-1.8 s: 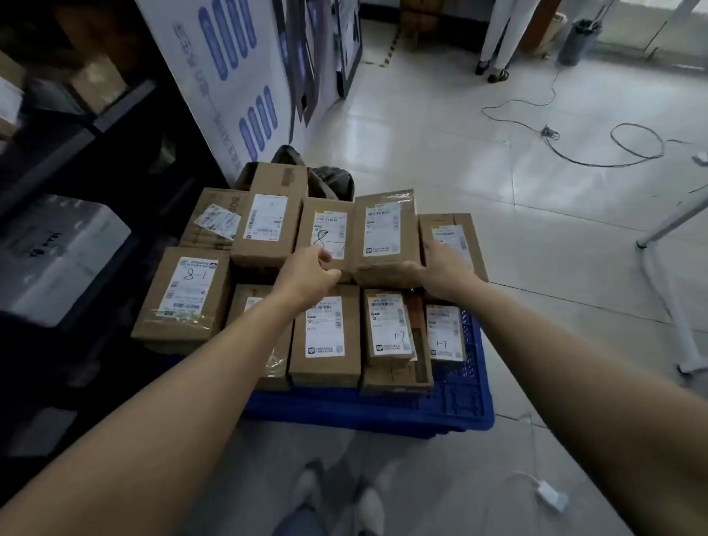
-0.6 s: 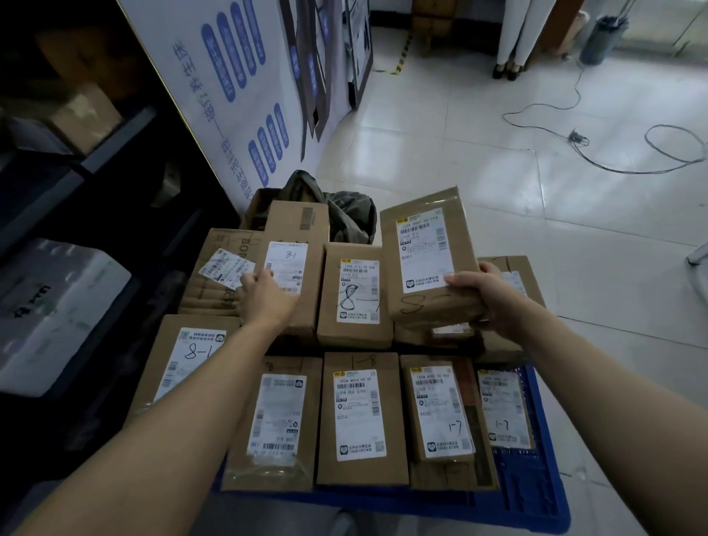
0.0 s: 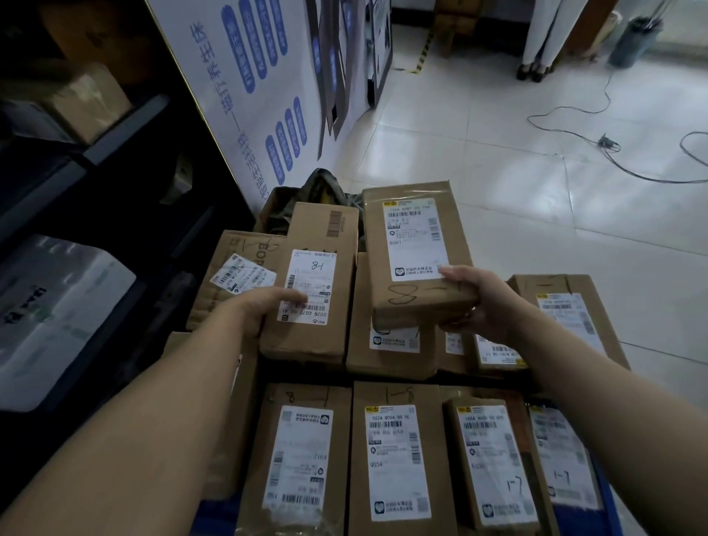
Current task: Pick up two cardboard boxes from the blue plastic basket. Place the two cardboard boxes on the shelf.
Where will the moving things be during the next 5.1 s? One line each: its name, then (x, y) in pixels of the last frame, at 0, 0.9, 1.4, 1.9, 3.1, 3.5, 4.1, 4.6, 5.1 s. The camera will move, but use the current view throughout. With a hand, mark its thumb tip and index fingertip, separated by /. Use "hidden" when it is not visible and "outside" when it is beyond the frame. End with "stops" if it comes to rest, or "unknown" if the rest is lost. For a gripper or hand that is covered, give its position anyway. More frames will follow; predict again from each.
medium cardboard box marked 8: (417, 252) (425, 256) (437, 257) (430, 231) hidden hidden hidden hidden hidden
long cardboard box marked 1-8: (313, 282) (327, 276) (334, 274) (322, 227) hidden hidden hidden hidden hidden
left hand: (308, 303)/(307, 305) (314, 289)/(297, 284) (319, 290)/(324, 297) (299, 248)/(314, 256) unknown
right hand: (436, 275)/(427, 279) (445, 283)/(429, 286) (461, 286)/(439, 287) (456, 261)/(442, 264) unknown

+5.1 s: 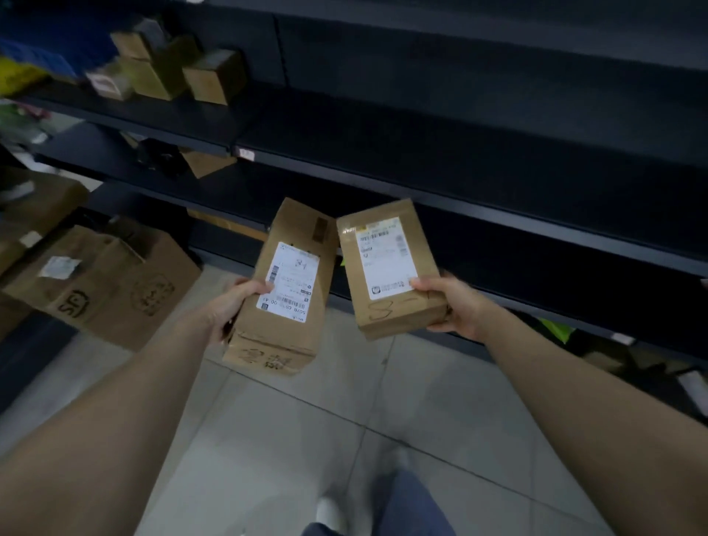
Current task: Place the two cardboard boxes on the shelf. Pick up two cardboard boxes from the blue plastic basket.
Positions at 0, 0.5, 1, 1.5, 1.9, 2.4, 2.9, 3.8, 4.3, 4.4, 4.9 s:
medium cardboard box marked 8: (391, 267) (360, 247) (354, 230) (354, 226) (346, 222) (347, 228) stops
long cardboard box marked 1-8: (284, 287) (283, 241) (294, 219) (298, 210) (294, 207) (296, 222) stops
left hand: (278, 287)/(269, 288) (279, 237)/(281, 245) (288, 213)/(292, 220) (291, 197)/(296, 207) (281, 210)/(281, 205) (339, 120)/(357, 109) outside unknown
right hand: (409, 285)/(413, 279) (359, 244)/(368, 248) (347, 228)/(354, 234) (351, 226)/(357, 232) (345, 233)/(347, 236) (364, 126)/(387, 107) outside unknown

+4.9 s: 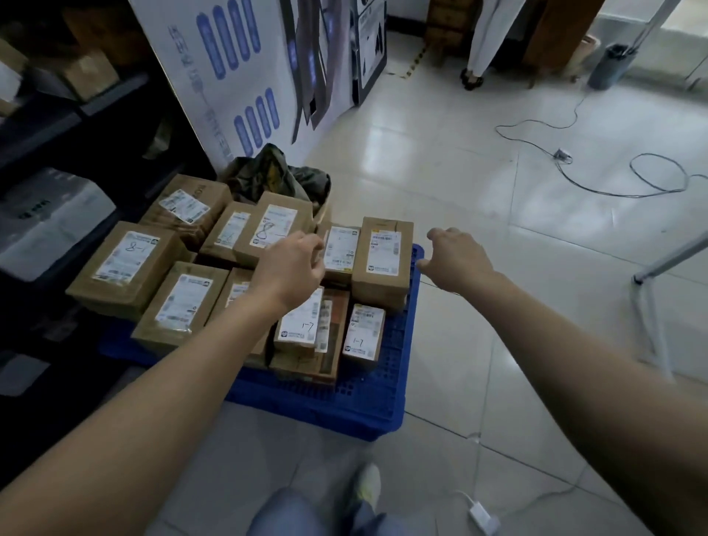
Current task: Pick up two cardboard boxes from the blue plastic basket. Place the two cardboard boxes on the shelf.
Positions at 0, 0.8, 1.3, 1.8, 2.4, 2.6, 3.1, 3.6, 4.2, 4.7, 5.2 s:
small cardboard box with upside-down label: (341, 250) (341, 247) (344, 247) (347, 196) (186, 107) outside hidden hidden hidden hidden hidden
wide cardboard box with white label: (383, 261) (384, 254) (386, 255) (396, 207) (280, 108) (133, 131) hidden hidden hidden hidden hidden
left hand: (322, 255)/(321, 243) (333, 260)/(326, 250) (342, 254)/(342, 250) (341, 206)/(341, 199) (186, 129)/(155, 112) outside unknown
right hand: (420, 258)/(429, 232) (386, 263)/(404, 260) (387, 258)/(389, 263) (400, 219)/(411, 214) (294, 127)/(310, 110) (162, 149)/(174, 122) unknown

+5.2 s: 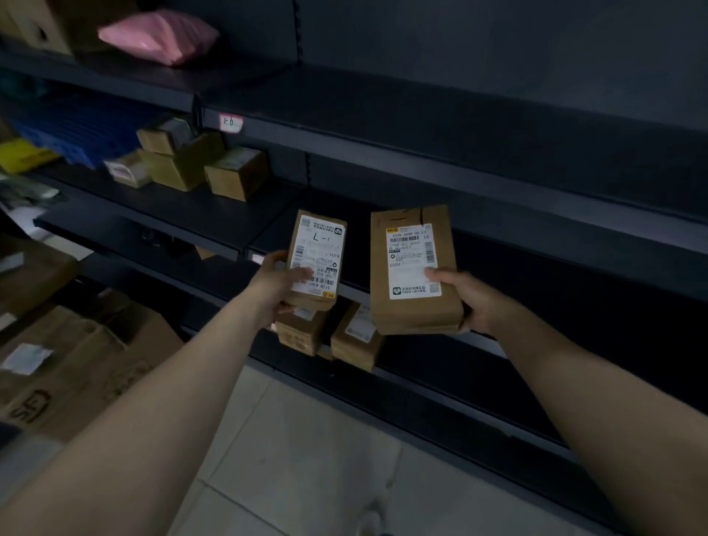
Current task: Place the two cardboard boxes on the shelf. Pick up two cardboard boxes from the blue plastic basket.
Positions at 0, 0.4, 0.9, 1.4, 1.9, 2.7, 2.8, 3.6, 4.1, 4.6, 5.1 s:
small cardboard box with upside-down label: (316, 260) (301, 234) (300, 232) (308, 230) stops
wide cardboard box with white label: (415, 269) (379, 240) (360, 241) stops
left hand: (313, 273)/(294, 256) (297, 238)/(284, 233) (295, 229)/(292, 230) (303, 228)/(299, 231) (364, 222)/(376, 215) unknown
right hand: (418, 273)/(418, 280) (376, 235)/(379, 251) (353, 234)/(356, 250) (377, 239)/(382, 248) (409, 244)/(427, 235) unknown

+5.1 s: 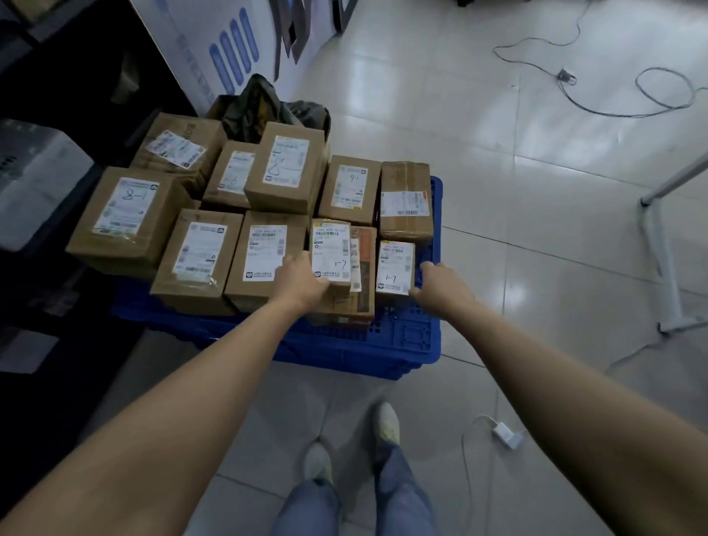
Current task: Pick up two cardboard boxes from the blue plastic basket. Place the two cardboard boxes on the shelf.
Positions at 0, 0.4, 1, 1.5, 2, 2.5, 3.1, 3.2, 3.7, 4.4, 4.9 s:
small cardboard box marked 1-7: (331, 253) (329, 251) (344, 251) (352, 251) (352, 209) (103, 36) hidden hidden hidden hidden hidden
small cardboard box marked 1-7: (395, 271) (395, 269) (395, 268) (394, 263) (401, 218) (230, 48) hidden hidden hidden hidden hidden
left hand: (329, 278)/(318, 264) (340, 267)/(318, 260) (347, 265)/(324, 252) (354, 269)/(327, 250) (338, 215)/(331, 211) (59, 63)/(51, 57) unknown
right hand: (409, 288)/(420, 274) (403, 274)/(406, 277) (398, 263)/(393, 276) (402, 259)/(395, 266) (407, 216)/(395, 222) (234, 44)/(242, 62) unknown

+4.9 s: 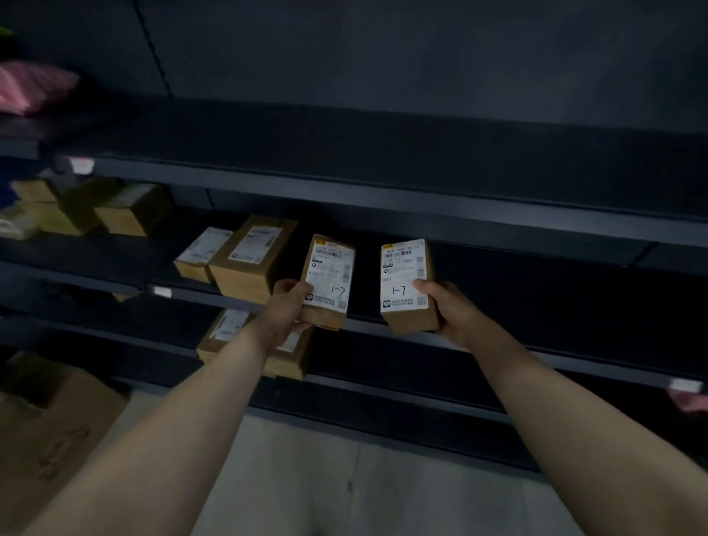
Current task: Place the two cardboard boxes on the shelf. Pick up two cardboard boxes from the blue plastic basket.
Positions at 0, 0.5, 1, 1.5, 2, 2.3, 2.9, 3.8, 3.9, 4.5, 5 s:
small cardboard box marked 1-7: (327, 281) (319, 257) (316, 261) (297, 265) (291, 272) hidden hidden hidden hidden hidden hidden
small cardboard box marked 1-7: (408, 285) (372, 262) (362, 261) (346, 268) (347, 275) hidden hidden hidden hidden hidden hidden
left hand: (310, 284)/(302, 283) (308, 262)/(304, 268) (307, 268)/(309, 276) (303, 282)/(296, 278) (505, 344)/(528, 320) unknown
right hand: (409, 282)/(415, 283) (380, 264)/(378, 271) (374, 269)/(371, 281) (379, 286)/(390, 289) (536, 371)/(582, 358) unknown

